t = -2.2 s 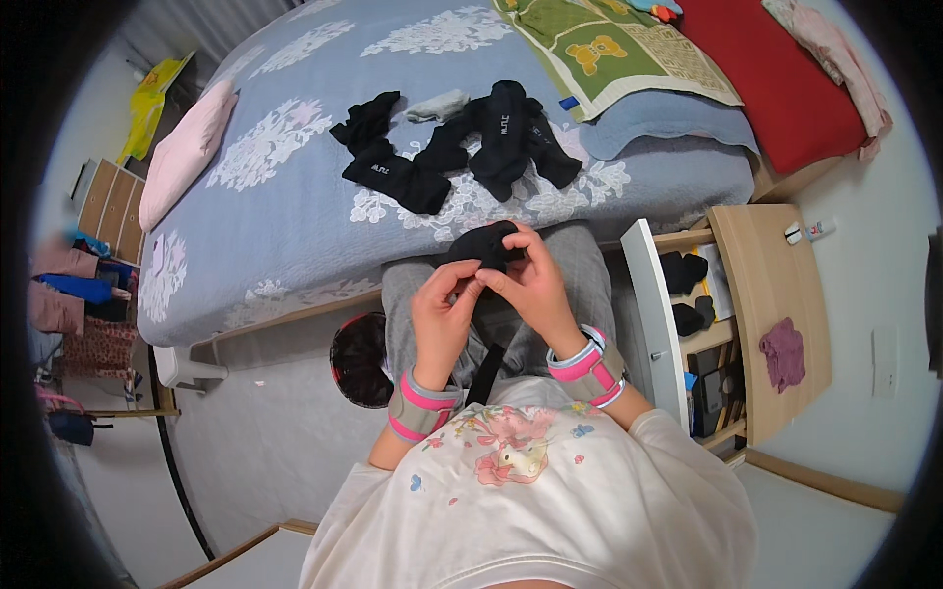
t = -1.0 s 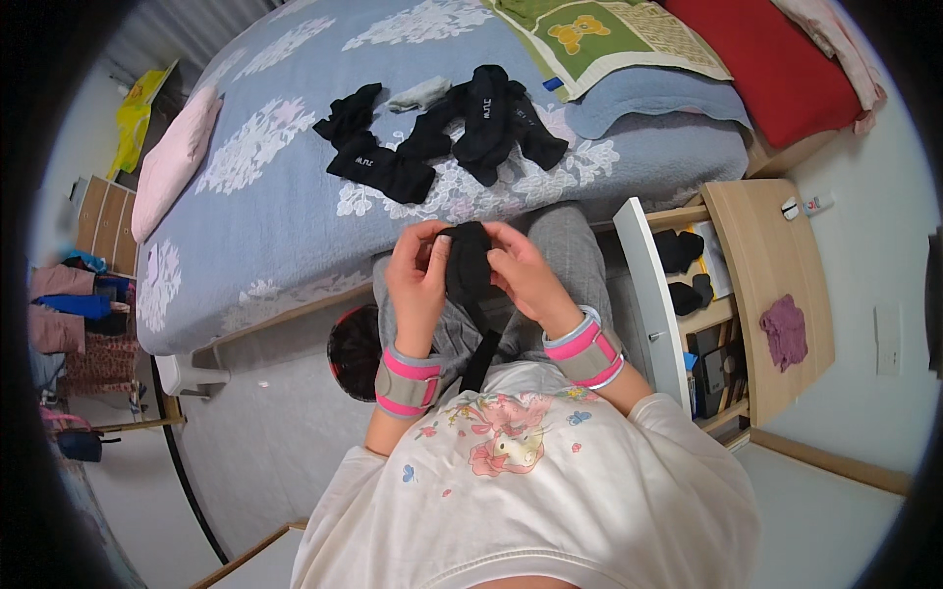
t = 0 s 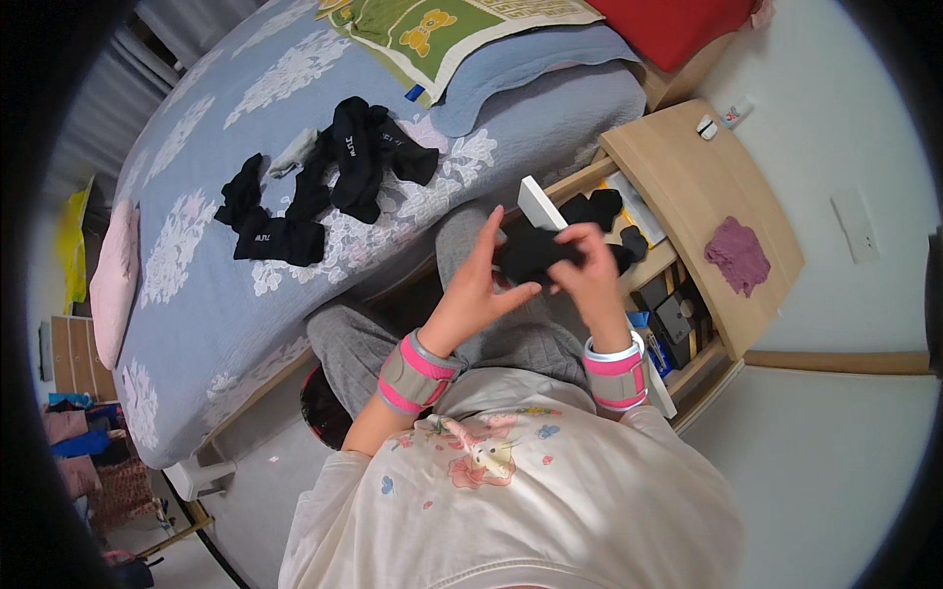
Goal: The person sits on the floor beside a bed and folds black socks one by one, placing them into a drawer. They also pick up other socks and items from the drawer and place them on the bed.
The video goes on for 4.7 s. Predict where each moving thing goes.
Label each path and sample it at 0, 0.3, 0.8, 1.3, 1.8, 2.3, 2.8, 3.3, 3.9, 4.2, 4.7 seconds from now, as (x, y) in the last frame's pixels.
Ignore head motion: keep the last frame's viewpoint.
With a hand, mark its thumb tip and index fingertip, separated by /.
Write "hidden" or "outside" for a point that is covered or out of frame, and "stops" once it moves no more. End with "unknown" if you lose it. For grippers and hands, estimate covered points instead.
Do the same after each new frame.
black sock bundle: (533, 253) (616, 239) stops
black sock with white lettering: (352, 150) (352, 150) (352, 150) (371, 148) (339, 131) (354, 305) (304, 342) (266, 349) (314, 350) (335, 364) (335, 316)
black sock with white lettering: (280, 240) (280, 240) (280, 240) (280, 240) (280, 240) (280, 240) (275, 243) (301, 329) (335, 352) (349, 363) (336, 315)
left hand: (528, 287)/(503, 216) (487, 277)/(481, 241) (423, 289)/(421, 273) (386, 288)/(391, 278) (331, 272)/(371, 238) (326, 284)/(354, 259) (290, 330)/(296, 308) (265, 348)/(277, 319) (311, 340)/(310, 311) (306, 326)/(309, 307) (346, 324)/(332, 294)
right hand: (553, 265)/(563, 235) (616, 240)/(622, 228) (426, 201)/(422, 189) (374, 178)/(375, 175) (356, 153)/(342, 150) (412, 331)/(408, 335) (327, 245)/(298, 240) (306, 292)/(280, 304) (323, 286)/(296, 255) (373, 361)/(342, 369) (375, 321)/(381, 317)

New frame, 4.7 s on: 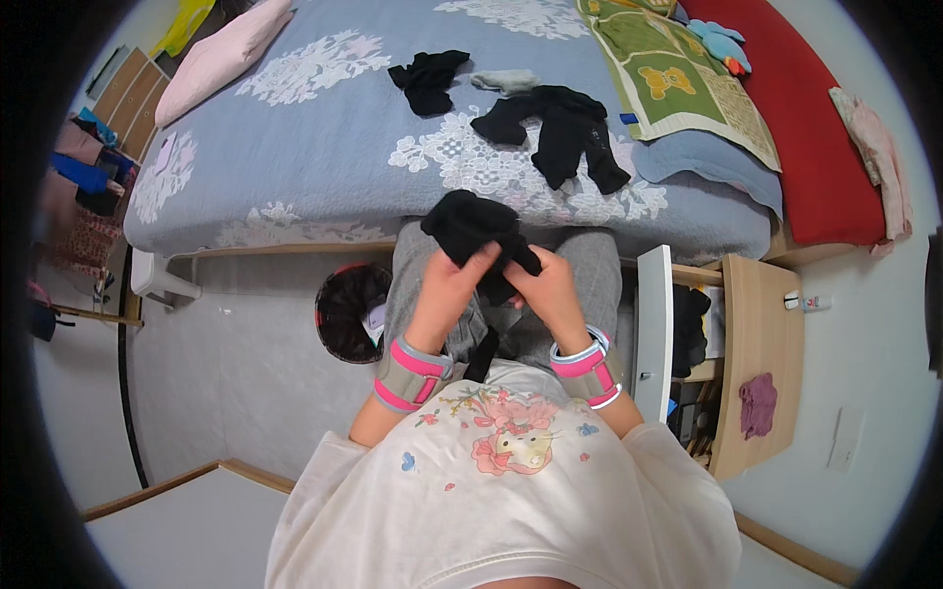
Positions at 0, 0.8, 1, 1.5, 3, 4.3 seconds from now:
black sock with white lettering: (479, 236) (498, 251) (511, 247) (506, 243) (526, 260) (540, 262)
black sock with white lettering: (479, 236) (498, 251) (512, 247) (506, 243) (526, 260) (541, 262)
left hand: (494, 250)/(493, 217) (503, 261)/(504, 228) (491, 270)/(499, 233) (505, 255)/(487, 214) (497, 291)/(493, 224) (546, 277)/(542, 245)
right hand: (502, 266)/(505, 265) (517, 272)/(524, 240) (527, 263)/(538, 221) (521, 271)/(523, 249) (574, 268)/(571, 222) (561, 270)/(554, 256)

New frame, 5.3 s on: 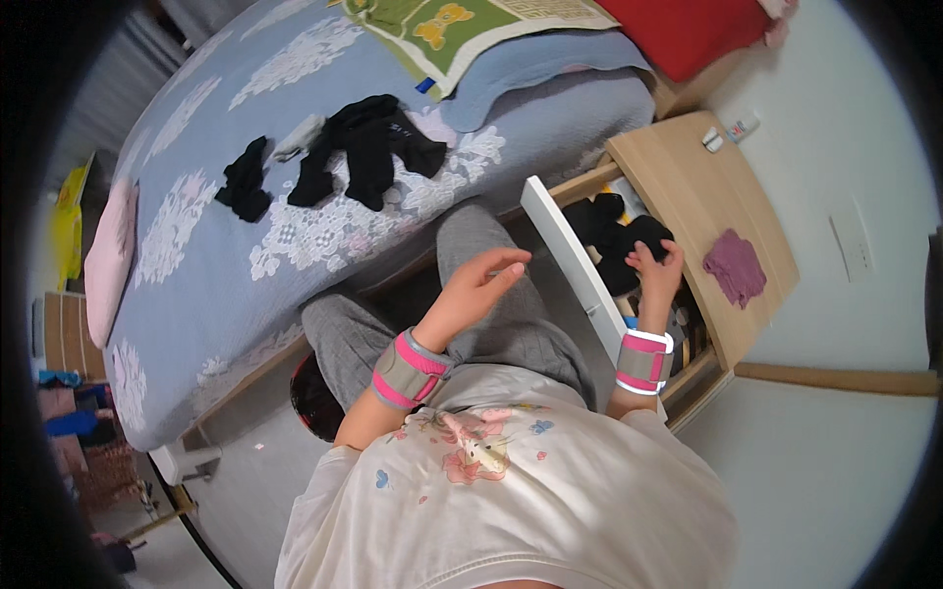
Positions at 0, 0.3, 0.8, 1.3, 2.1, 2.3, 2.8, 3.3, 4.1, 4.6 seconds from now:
black sock with white lettering: (647, 239) (652, 217) (605, 215) hidden hidden hidden hidden hidden hidden hidden
black sock with white lettering: (647, 239) (652, 217) (605, 215) hidden hidden hidden hidden hidden hidden hidden
black sock with blue logo: (368, 168) (368, 168) (364, 149) (366, 234) (333, 253) (309, 242) stops
black sock with white logo: (361, 115) (361, 115) (361, 115) (361, 115) (361, 115) (361, 115) (362, 96) (364, 214) (386, 114) (386, 114)
black ankle sock: (314, 177) (314, 177) (314, 177) (314, 177) (314, 177) (314, 177) (314, 177) (314, 177) (294, 197) (312, 209)
left hand: (521, 271)/(530, 256) (503, 275)/(512, 265) (401, 200)/(394, 176) (331, 251)/(337, 237) (283, 280)/(284, 278) (250, 251)/(238, 249) (285, 278)/(278, 267) (328, 222)/(342, 204) (265, 209)/(273, 195) (260, 229)/(266, 216)
right hand: (640, 242)/(658, 240) (644, 230)/(659, 216) (609, 217)/(611, 196) (390, 200)/(377, 207) (362, 213)/(356, 202) (373, 167)/(369, 161) (373, 89)/(368, 81) (388, 212)/(355, 187) (365, 175)/(357, 128) (339, 184)/(333, 207)

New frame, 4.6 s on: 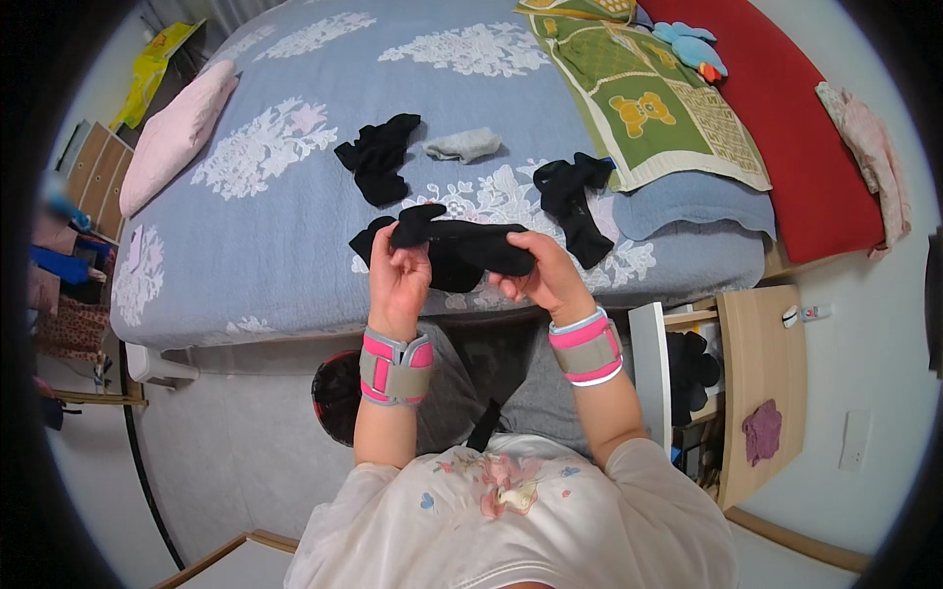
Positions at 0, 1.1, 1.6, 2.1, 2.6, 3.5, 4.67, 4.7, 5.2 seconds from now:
black ankle sock: (469, 241) (501, 186) stops
black ankle sock with white logo: (382, 184) (342, 213) (324, 208) (336, 214) (331, 213) (327, 218) (446, 333) (447, 331) (507, 379)
short black sock: hidden (387, 135) (387, 135) (390, 122) (455, 127) (419, 178) stops
left hand: (393, 225)/(406, 215) (305, 183)/(333, 176) (290, 202)/(304, 196) (308, 206)/(308, 218) (308, 203)/(310, 209) (309, 211)/(308, 207) (419, 333)/(408, 313) (419, 338)/(407, 322) (439, 357)/(451, 328)
right hand: (513, 236)/(491, 251) (442, 217)/(437, 179) (388, 207)/(374, 169) (400, 125)/(401, 118) (469, 123)/(428, 120) (464, 201)/(458, 177) (528, 336)/(529, 323) (532, 334)/(534, 324) (545, 351)/(554, 349)

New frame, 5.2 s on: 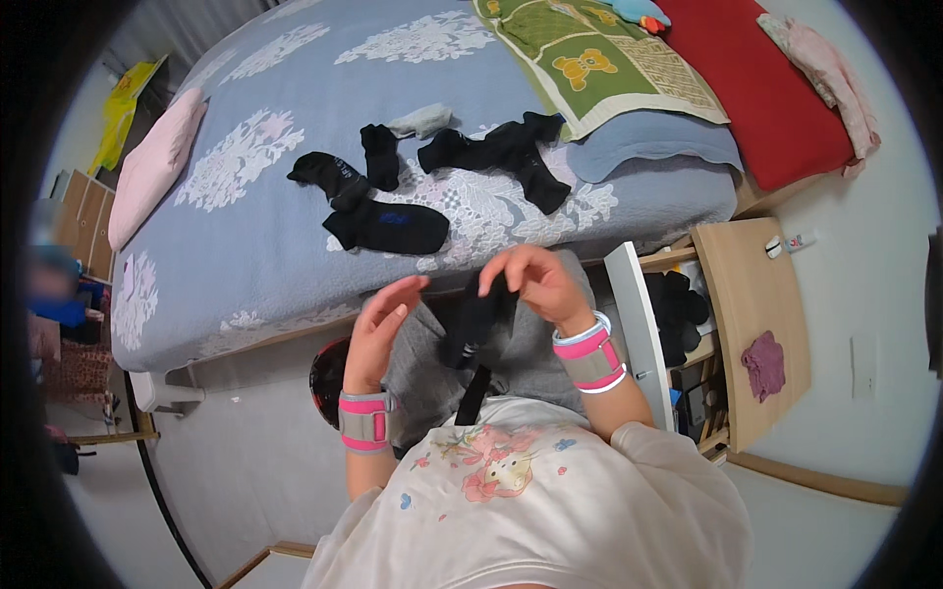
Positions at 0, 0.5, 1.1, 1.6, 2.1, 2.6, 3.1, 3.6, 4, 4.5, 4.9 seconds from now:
black ankle sock: (454, 152) (450, 151) (441, 262) (467, 320) (480, 297) (480, 320) (483, 319) (489, 324) (497, 302) (492, 303) (505, 286)
black ankle sock with white logo: (476, 320) (440, 288) (463, 295) (447, 304) (463, 303) (480, 319) (483, 319) (489, 323) (497, 301) (492, 303) (504, 285)
left hand: (413, 313)/(422, 285) (453, 289)/(455, 279) (417, 262)/(448, 252) (460, 292)/(471, 278) (478, 323)/(471, 298) (487, 335)/(469, 294) (435, 319)/(421, 316) (458, 338)/(456, 297) (493, 346)/(489, 297) (504, 335)/(488, 280) (507, 354)/(508, 293)
right hand: (510, 287)/(518, 283) (489, 170)/(469, 152) (461, 294)/(441, 286) (511, 339)/(473, 331) (500, 322)/(498, 289) (506, 314)/(507, 293) (534, 304)/(527, 286) (540, 316)/(546, 290) (504, 330)/(512, 293) (527, 320)/(511, 301) (510, 332)/(519, 271)

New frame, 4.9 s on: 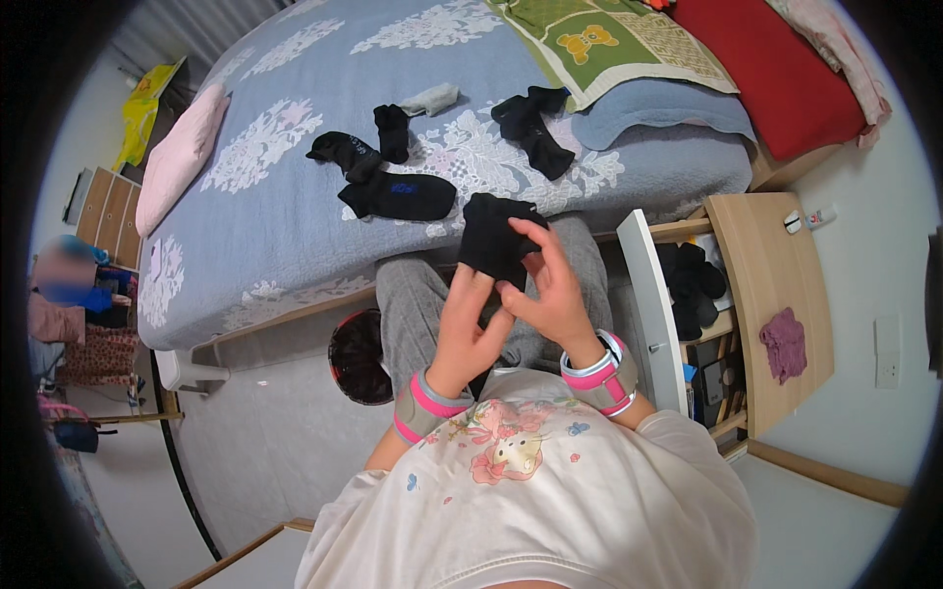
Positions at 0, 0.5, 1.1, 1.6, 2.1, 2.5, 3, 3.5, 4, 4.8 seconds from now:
black sock with white logo: (526, 110) (526, 110) (526, 110) (526, 110) (526, 110) (526, 110) (529, 107) (464, 236) (483, 228) (476, 243)
black ankle sock: (500, 239) (518, 245) (527, 269) (635, 288) (695, 305) hidden hidden hidden hidden hidden
black ankle sock with white logo: (500, 239) (518, 245) (527, 269) (635, 288) (695, 305) hidden hidden hidden hidden hidden
left hand: (504, 308)/(502, 245) (550, 324)/(532, 260) (541, 302)/(527, 259) (624, 323)/(645, 251) (596, 291)/(607, 253) (580, 280)/(586, 252) (515, 259)/(520, 243) (444, 228)/(472, 209) (451, 234)/(448, 220) (442, 269)/(441, 267)
right hand: (506, 286)/(514, 225) (551, 277)/(532, 240) (559, 275)/(549, 256) (652, 301)/(659, 293) (676, 310)/(677, 307) (656, 252)/(650, 245) (519, 134)/(516, 114) (512, 233)/(506, 226) (549, 244)/(548, 230) (554, 236)/(546, 199)

